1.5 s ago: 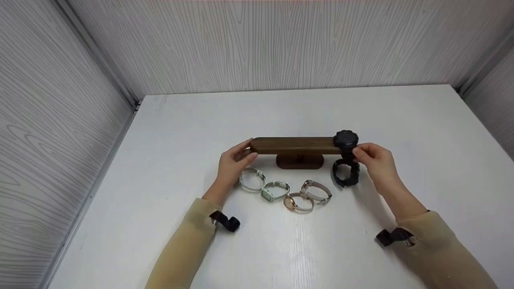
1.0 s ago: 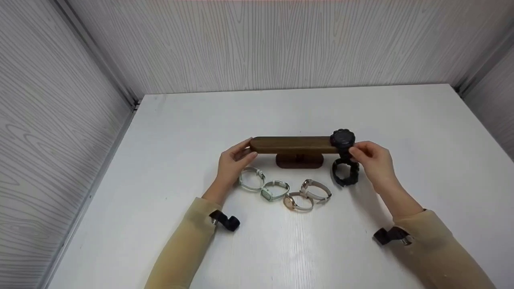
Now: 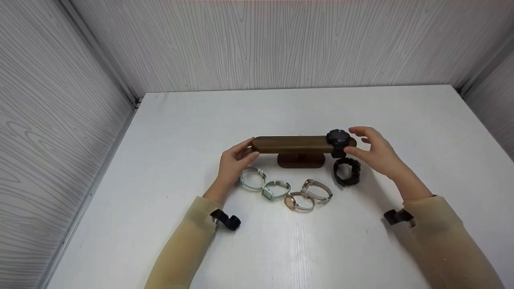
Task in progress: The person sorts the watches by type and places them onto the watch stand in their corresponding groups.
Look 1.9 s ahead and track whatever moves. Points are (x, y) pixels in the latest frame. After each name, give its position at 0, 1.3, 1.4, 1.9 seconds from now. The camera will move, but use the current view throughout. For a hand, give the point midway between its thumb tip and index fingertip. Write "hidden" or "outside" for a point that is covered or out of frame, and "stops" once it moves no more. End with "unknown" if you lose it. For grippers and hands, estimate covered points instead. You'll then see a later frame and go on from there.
black sports watch: (338, 142) (320, 142) (319, 142) (315, 141)
right hand: (343, 136) (323, 136) (321, 136) (318, 136)

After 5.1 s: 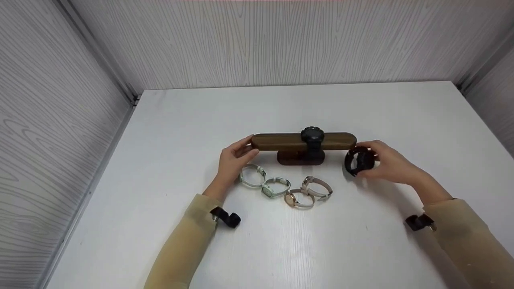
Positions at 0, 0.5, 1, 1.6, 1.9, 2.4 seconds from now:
black sports watch: (360, 161) (366, 148) (359, 142) (349, 140) (342, 140) (336, 139)
right hand: (353, 157) (362, 145) (354, 139) (343, 136) (337, 134) (333, 133)

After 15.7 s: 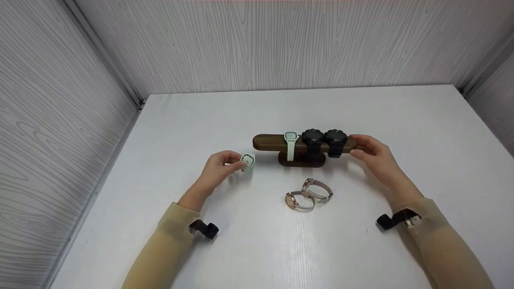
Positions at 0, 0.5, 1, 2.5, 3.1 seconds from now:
mint green watch: (248, 161) (245, 145) (254, 140) (256, 140) (270, 141)
left hand: (241, 158) (239, 140) (248, 134) (255, 134) (268, 135)

